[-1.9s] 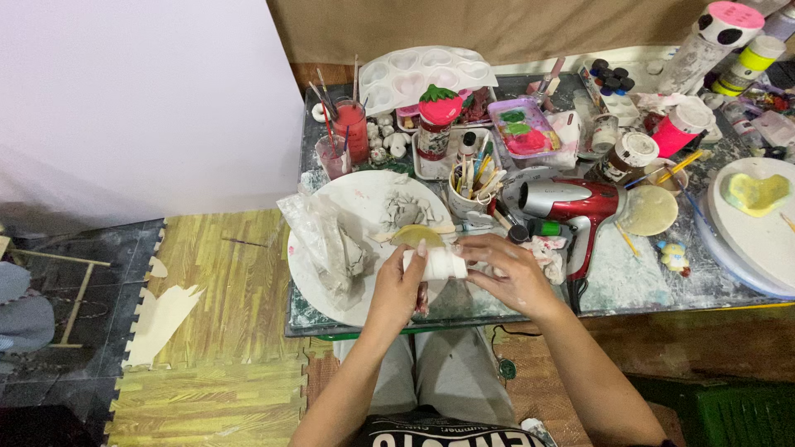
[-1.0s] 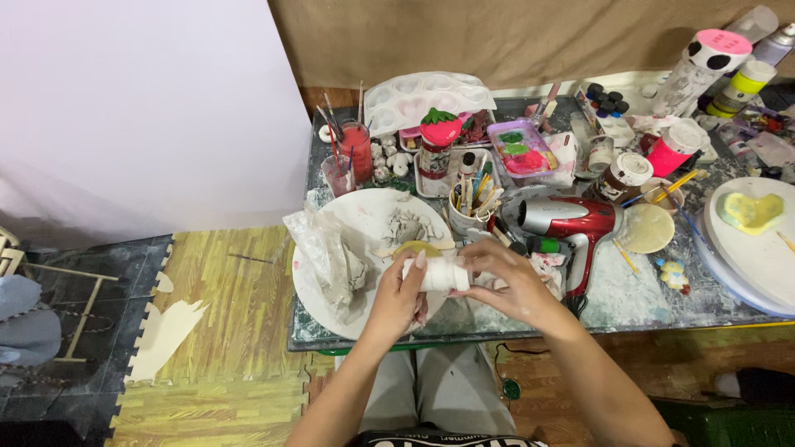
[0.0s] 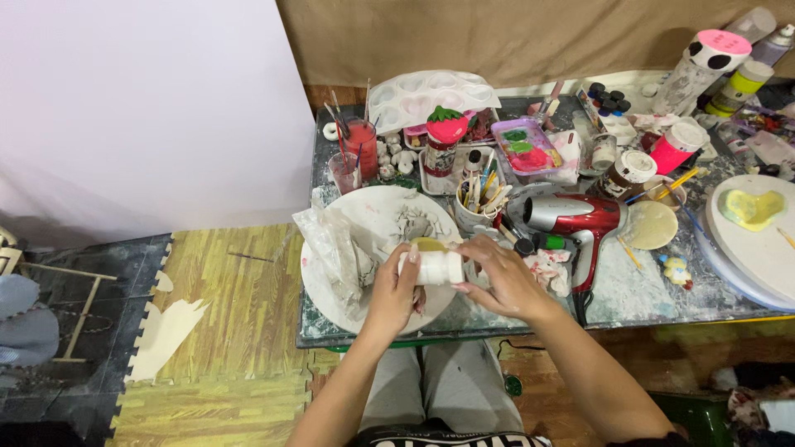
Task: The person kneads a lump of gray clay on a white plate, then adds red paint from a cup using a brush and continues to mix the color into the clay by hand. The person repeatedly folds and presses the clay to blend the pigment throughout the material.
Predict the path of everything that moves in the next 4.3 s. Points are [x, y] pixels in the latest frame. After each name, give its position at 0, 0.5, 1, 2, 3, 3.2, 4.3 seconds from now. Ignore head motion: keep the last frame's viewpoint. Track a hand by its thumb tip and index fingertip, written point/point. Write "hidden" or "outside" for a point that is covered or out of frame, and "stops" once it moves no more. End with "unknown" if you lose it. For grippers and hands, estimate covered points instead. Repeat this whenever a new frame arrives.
small white bottle: [435, 267] [443, 258] [447, 270] [412, 162] [409, 169] [409, 159] [409, 168]
left hand: [416, 253]/[428, 261] [440, 266]/[428, 247] [444, 279]/[433, 255] [367, 261]/[339, 225] [349, 262]/[301, 240] stops
right hand: [457, 285]/[459, 247] [468, 257]/[456, 241] [467, 284]/[463, 255] [429, 168]/[435, 153] [404, 169]/[409, 151] stops

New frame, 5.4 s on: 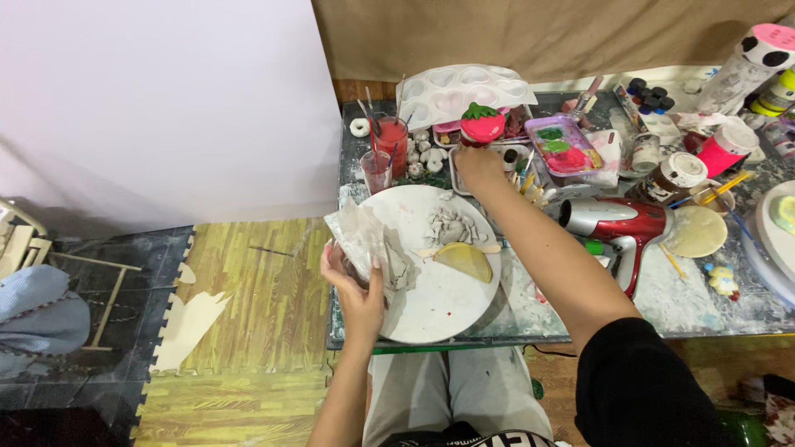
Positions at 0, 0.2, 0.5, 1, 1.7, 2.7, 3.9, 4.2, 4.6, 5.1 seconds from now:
plastic bag of gray clay: [369, 251] [369, 248] [372, 247] [382, 257] [386, 262] [374, 267] [387, 270] [390, 274] [393, 270] [382, 255]
yellow half-round sponge: [465, 260] [465, 260] [465, 260] [465, 260] [466, 241] [456, 244] [400, 223] stops
wooden sculpting knife: [484, 248] [484, 248] [484, 248] [484, 248] [484, 248] [484, 248] [461, 256] [504, 258] [470, 278] [433, 249]
left hand: [376, 262]/[330, 245] [376, 262]/[334, 241] [385, 260]/[351, 239] [375, 258]/[356, 250] [361, 265]/[354, 258] [334, 275]/[333, 256] [353, 267]/[359, 250] [367, 272]/[351, 252] [386, 261]/[364, 259] [381, 244]/[363, 232]
right hand: [470, 166]/[469, 166] [470, 164]/[466, 158] [442, 225]/[430, 202] [544, 277]/[537, 259] [499, 265]/[500, 244] [479, 247]/[475, 230] [484, 259]/[478, 248] [505, 240]/[499, 235] [495, 232]/[481, 256] [431, 229]/[443, 247]

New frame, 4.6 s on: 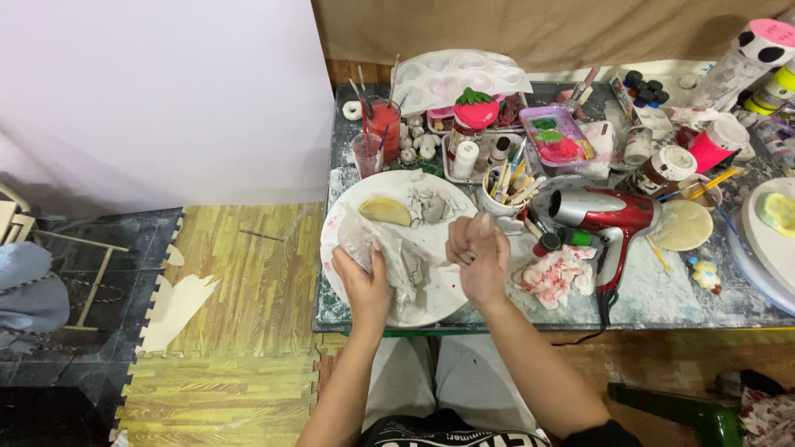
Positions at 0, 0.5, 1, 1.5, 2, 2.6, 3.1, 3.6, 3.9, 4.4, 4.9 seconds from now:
plastic bag of gray clay: [385, 257] [375, 242] [375, 240] [372, 240] [378, 247] stops
wooden sculpting knife: [457, 258] [423, 224] [428, 236] [410, 246] [415, 229] [421, 233] [424, 256] [426, 276] [428, 287] [413, 236] [439, 259]
left hand: [378, 249]/[356, 246] [373, 231]/[356, 218] [373, 230]/[356, 214] [373, 230]/[356, 217] [374, 233]/[354, 220] [369, 230]/[353, 227] [368, 234]/[351, 229] [367, 233]/[348, 227] [367, 230]/[349, 226] [368, 233]/[353, 226] [364, 232]/[345, 222]
right hand: [487, 220]/[473, 245] [423, 216]/[435, 235] [417, 227]/[426, 250] [396, 238]/[413, 259] [412, 217]/[411, 216] [433, 213]/[422, 240] [441, 233]/[424, 256] [423, 222]/[415, 235] [445, 273]/[431, 282] [419, 171]/[420, 200] [482, 225]/[468, 246]

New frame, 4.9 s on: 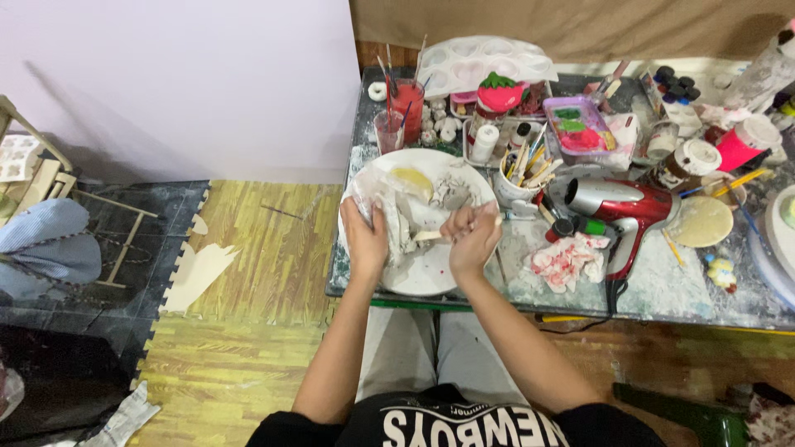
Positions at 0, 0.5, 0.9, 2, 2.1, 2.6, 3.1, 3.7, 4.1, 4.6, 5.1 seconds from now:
plastic bag of gray clay: [389, 219] [388, 218] [388, 218] [388, 225] [389, 223] [390, 216] [397, 217] [411, 215] [418, 223] [416, 221] [422, 225]
wooden sculpting knife: [445, 232] [469, 226] [478, 231] [477, 230] [477, 229] [484, 233] stops
small gray clay piece: [422, 241] [436, 242] [451, 239] [453, 232] stops
left hand: [376, 206]/[358, 196] [375, 209]/[360, 198] [375, 208]/[360, 199] [425, 265]/[371, 217] [431, 272]/[372, 222] [414, 267]/[384, 215] [416, 248]/[381, 212] [408, 254]/[393, 216] [414, 248]/[397, 215] [418, 247]/[397, 208] [436, 252]/[419, 212]
right hand: [491, 205]/[476, 226] [529, 199]/[510, 216] [540, 202]/[518, 220] [486, 244]/[483, 229] [485, 245]/[483, 228] [439, 266]/[435, 247] [437, 265]/[434, 241] [445, 235]/[415, 226] [441, 241]/[443, 218] [453, 201]/[442, 188] [464, 204]/[450, 171]

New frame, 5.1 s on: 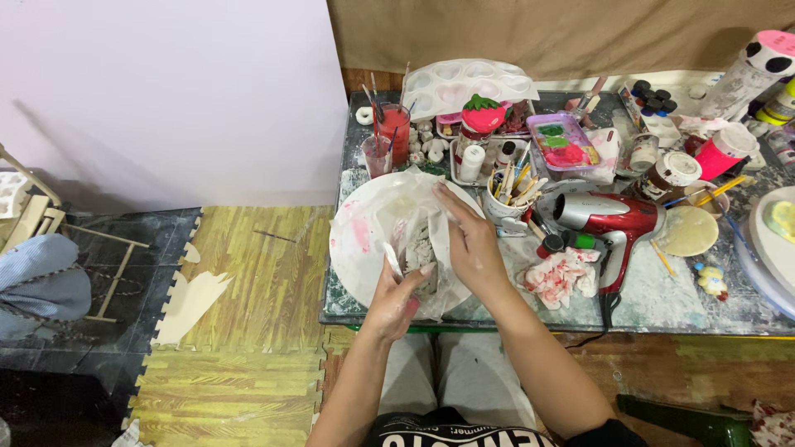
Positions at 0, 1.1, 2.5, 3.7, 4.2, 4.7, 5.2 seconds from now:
plastic bag of gray clay: [414, 245] [426, 239] [436, 219] [650, 190] [646, 114] [585, 138] [581, 130]
purple paint tray: [563, 142] [563, 142] [563, 142] [563, 142] [563, 142] [532, 139] [531, 131]
left hand: [428, 271]/[409, 230] [415, 256]/[419, 231] [438, 249]/[417, 212] [420, 256]/[397, 212] [391, 245]/[381, 219] [394, 242]/[386, 221] [398, 241]/[392, 218]
right hand: [454, 221]/[438, 190] [463, 234]/[449, 211] [461, 240]/[477, 219] [680, 188]/[657, 170] [656, 94]/[681, 84] [591, 116]/[602, 115] [591, 113]/[618, 98]

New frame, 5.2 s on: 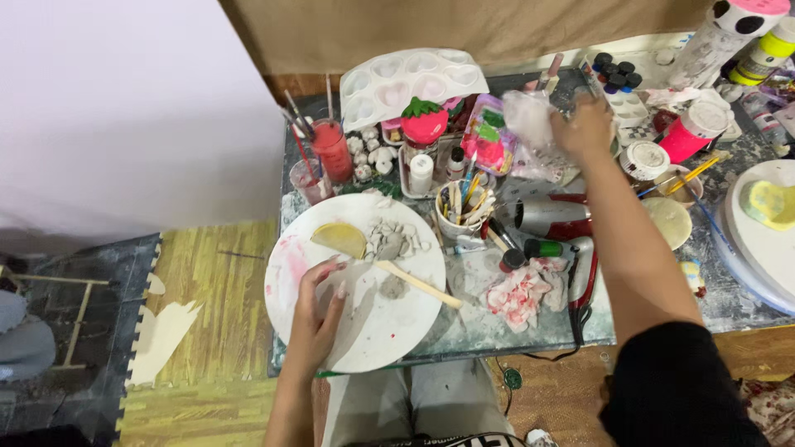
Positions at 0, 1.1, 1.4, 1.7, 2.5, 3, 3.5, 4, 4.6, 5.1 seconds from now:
plastic bag of gray clay: [542, 133] [522, 164] stops
gray clay lump: [390, 243] [390, 243] [390, 250] [380, 273] [369, 299] [395, 304] [405, 292] [391, 296] [372, 288] [369, 284]
small gray clay piece: [393, 287] [381, 288] [363, 284] [369, 278] hidden hidden hidden hidden hidden hidden
purple paint tray: [491, 137] [479, 160] stops
left hand: [344, 290]/[336, 265] [380, 303]/[374, 286] [358, 293]/[356, 274] [353, 284]/[359, 267] [378, 299]/[374, 281] [414, 317]/[388, 280] [394, 331]/[353, 275] [366, 289]/[385, 266] [368, 284]/[373, 261] [367, 282]/[356, 256]
right hand: [550, 114]/[578, 94] [391, 269]/[392, 235] [384, 267]/[390, 237] [381, 298]/[388, 256] [391, 318]/[397, 271] [398, 277]/[377, 261] [411, 251]/[412, 290] [399, 258]/[397, 294] [365, 297]/[365, 255] [368, 294]/[374, 253]

